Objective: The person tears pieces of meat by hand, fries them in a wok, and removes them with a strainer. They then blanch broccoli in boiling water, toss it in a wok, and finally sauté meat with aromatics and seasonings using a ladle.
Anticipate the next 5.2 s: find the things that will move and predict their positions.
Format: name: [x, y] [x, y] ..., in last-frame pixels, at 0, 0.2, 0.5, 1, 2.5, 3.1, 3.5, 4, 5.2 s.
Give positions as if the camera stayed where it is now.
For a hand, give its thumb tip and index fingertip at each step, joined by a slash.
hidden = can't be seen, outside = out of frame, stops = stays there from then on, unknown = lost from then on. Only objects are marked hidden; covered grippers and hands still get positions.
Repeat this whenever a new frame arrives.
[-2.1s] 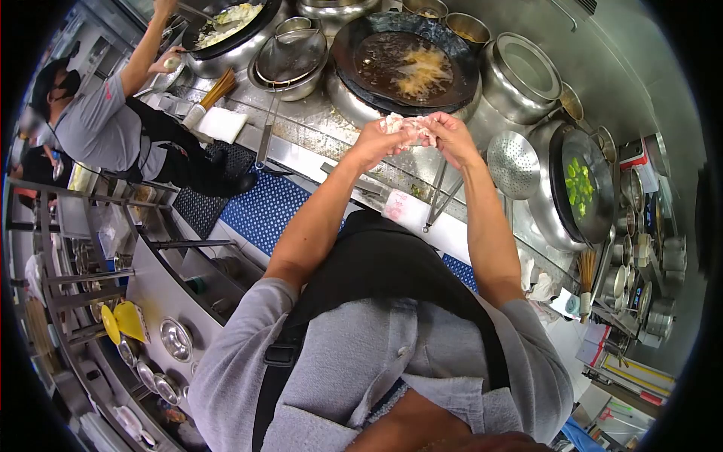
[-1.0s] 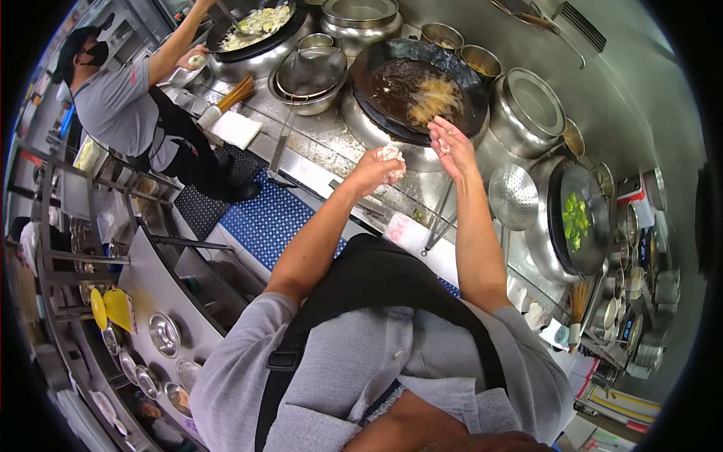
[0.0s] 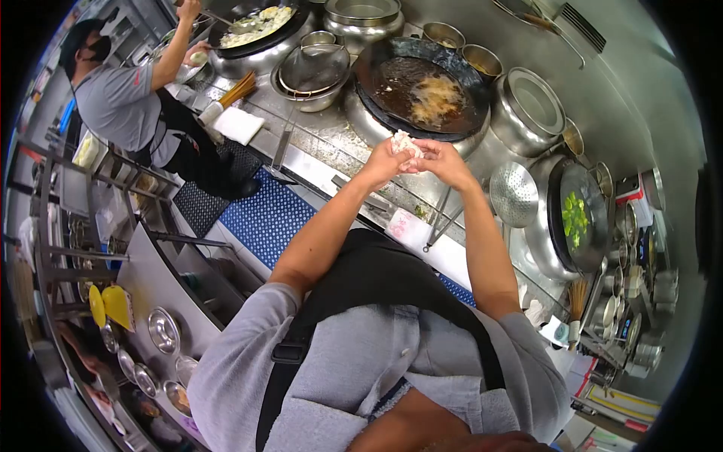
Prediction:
clump of raw battered meat: [406, 148] [409, 150] [405, 152] [392, 156] [408, 150] [418, 153] [416, 162] [398, 160] [383, 156]
left hand: [412, 150]/[415, 145] [414, 147]/[416, 147] [398, 132]/[410, 142] [395, 142]/[395, 146] [403, 150]/[403, 147] [414, 147]/[414, 152] [417, 162]/[417, 169] [401, 150]/[402, 153] [379, 155]/[387, 143]
right hand: [416, 158]/[411, 144] [424, 152]/[424, 145] [436, 147]/[433, 140] [453, 120]/[442, 121] [425, 143]/[422, 140] [422, 150]/[416, 142] [420, 160]/[414, 153] [439, 166]/[436, 163] [440, 110]/[440, 112]

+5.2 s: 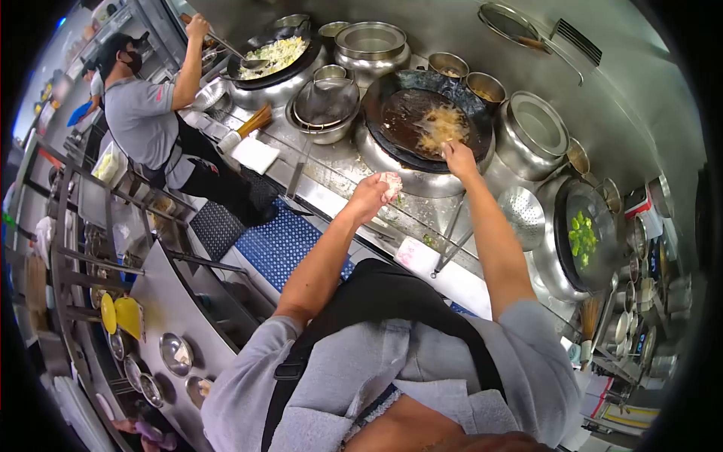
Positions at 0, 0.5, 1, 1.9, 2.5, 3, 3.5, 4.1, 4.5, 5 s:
clump of raw battered meat: [390, 185] [414, 183] [413, 185] [392, 176] [384, 192] [396, 170] [416, 175] [421, 186] [410, 190] [383, 189]
left hand: [385, 184]/[393, 174] [417, 176]/[415, 176] [413, 174]/[416, 175] [397, 169]/[398, 167] [382, 185]/[387, 183] [400, 171]/[399, 170] [409, 170]/[408, 172] [421, 187]/[416, 183] [417, 177]/[418, 181] [390, 181]/[393, 179]
right hand: [443, 140]/[443, 142] [425, 181]/[425, 175] [425, 182]/[423, 172] [441, 182]/[440, 182] [462, 134]/[456, 156] [403, 182]/[405, 168] [422, 175]/[421, 170] [426, 181]/[423, 177] [448, 176]/[445, 176] [465, 142]/[455, 155]

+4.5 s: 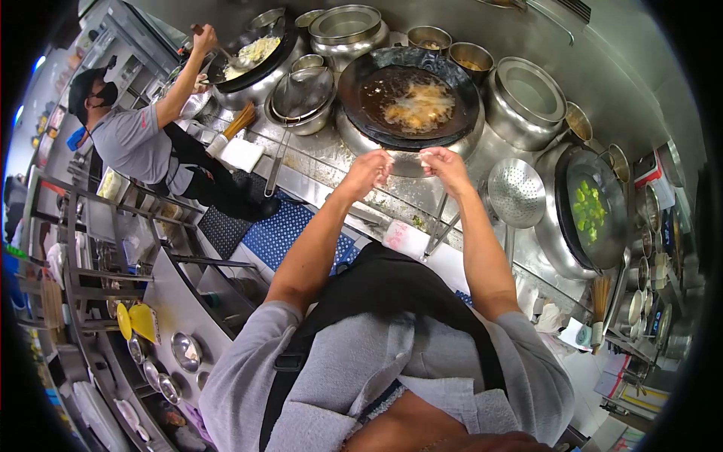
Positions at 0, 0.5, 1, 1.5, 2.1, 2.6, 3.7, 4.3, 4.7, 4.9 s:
clump of raw battered meat: [382, 174] [354, 176] hidden hidden hidden hidden hidden hidden hidden hidden
left hand: [388, 159]/[389, 163] [359, 166]/[364, 164] [357, 73]/[358, 99] [403, 92]/[397, 91] [526, 102]/[525, 90] [521, 101]/[519, 98] [497, 166]/[503, 165] [338, 267]/[337, 278] [390, 239]/[393, 235] [385, 230]/[390, 228]
right hand: [424, 155]/[421, 154] [440, 116]/[431, 131] [406, 131]/[408, 135] [508, 177]/[508, 177] [532, 110]/[536, 111] [532, 100]/[531, 99] [531, 188]/[533, 175] [560, 350]/[562, 360] [549, 406]/[544, 409] [555, 398]/[553, 400]

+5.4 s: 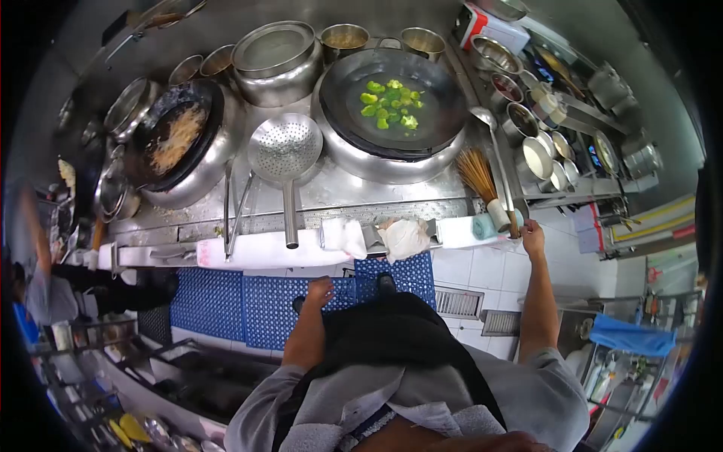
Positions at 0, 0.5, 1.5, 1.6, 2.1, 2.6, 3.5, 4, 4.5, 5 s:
black wok with loop handles: [392, 102] [392, 102] [392, 102] [392, 102] [395, 103] [403, 108] [370, 107] [351, 93] [322, 81] [362, 97]
broccoli florets: [391, 104] [391, 104] [391, 104] [391, 104] [391, 104] [393, 108] [334, 125] [304, 134] [281, 152] [281, 152]
long steel ladle: [497, 158] [498, 157] [491, 105] [487, 98] [472, 111] [463, 107] [399, 95] [381, 84] [335, 82] [448, 65]
folded white cloth: [343, 236] [341, 240] [359, 209] [376, 190] [395, 159] [399, 174] [355, 192] [356, 185] [369, 168] [383, 169]
left hand: [326, 277]/[329, 279] [340, 248]/[321, 243] [358, 198]/[365, 189] [380, 179]/[384, 176] [404, 147]/[401, 149] [403, 166]/[405, 165] [350, 185]/[361, 186] [351, 176]/[366, 179] [363, 146]/[372, 166] [391, 158]/[393, 161]
right hand: [521, 228]/[524, 221] [510, 219]/[513, 212] [507, 162]/[509, 168] [502, 154]/[504, 160] [498, 178]/[499, 183] [489, 200]/[490, 202] [427, 192]/[426, 196] [389, 153]/[390, 159] [356, 155]/[359, 160] [455, 135]/[451, 133]

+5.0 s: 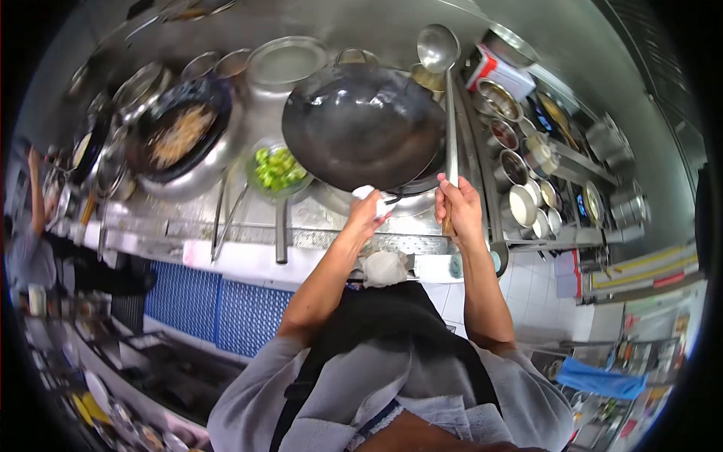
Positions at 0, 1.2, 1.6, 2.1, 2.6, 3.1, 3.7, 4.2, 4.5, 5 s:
black wok with loop handles: [364, 128] [391, 138] stops
long steel ladle: [450, 113] [528, 119] [491, 131] [525, 138] [567, 143] [562, 145] [560, 144] [573, 140] [557, 145] [505, 173]
folded white cloth: [373, 201] [373, 229] [379, 263] [379, 263] [379, 262] [383, 261] [387, 265] stops
left hand: [382, 193]/[384, 195] [391, 212]/[387, 213] [395, 255]/[378, 254] [395, 260]/[380, 249] [397, 260]/[384, 246] [398, 258]/[385, 243] [371, 274]/[360, 263] [353, 277]/[345, 268] [343, 260]/[337, 251] [451, 245]/[451, 242]
right hand: [444, 182]/[441, 179] [531, 138]/[530, 140] [506, 194]/[504, 176] [534, 189]/[530, 176] [576, 163]/[575, 160] [575, 155]/[574, 156] [573, 155]/[572, 157] [585, 155]/[584, 158] [581, 173]/[571, 167] [510, 246]/[516, 226]

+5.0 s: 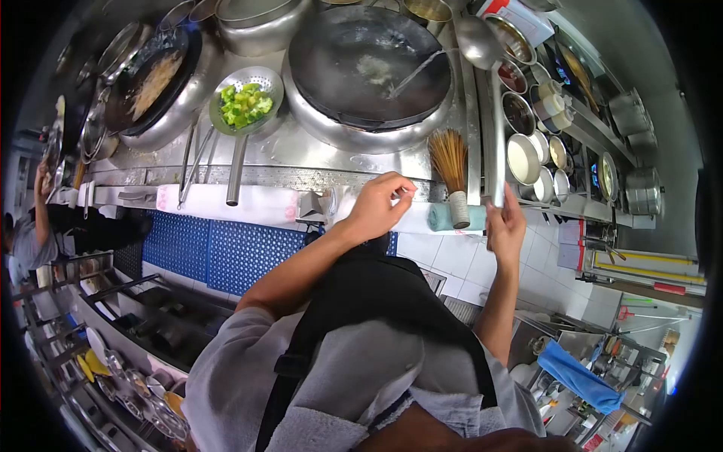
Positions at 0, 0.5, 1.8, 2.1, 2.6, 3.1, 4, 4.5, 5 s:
perforated steel strainer: [246, 102] [246, 102] [246, 102] [246, 102] [246, 102] [247, 102] [260, 78] [298, 38] [243, 104]
broccoli florets: [245, 104] [245, 104] [245, 104] [245, 104] [245, 104] [245, 105] [260, 81] [364, 77] [371, 83]
long steel ladle: [495, 113] [543, 204] [543, 209] [537, 214] [537, 216] [534, 210] [409, 91] [404, 97] [389, 89]
left hand: [410, 195]/[411, 190] [503, 202]/[515, 176] [502, 204]/[517, 175] [478, 214]/[485, 190] [313, 180]/[311, 163] [251, 163]/[229, 149] [280, 165]/[277, 164] [300, 131]/[284, 117] [244, 163]/[247, 166]
right hand: [492, 207]/[504, 182] [524, 274]/[539, 256] [534, 279]/[542, 260] [525, 279]/[535, 260] [542, 267]/[538, 254] [548, 262]/[539, 253] [421, 146]/[424, 120] [430, 155]/[428, 130] [417, 154]/[416, 126]

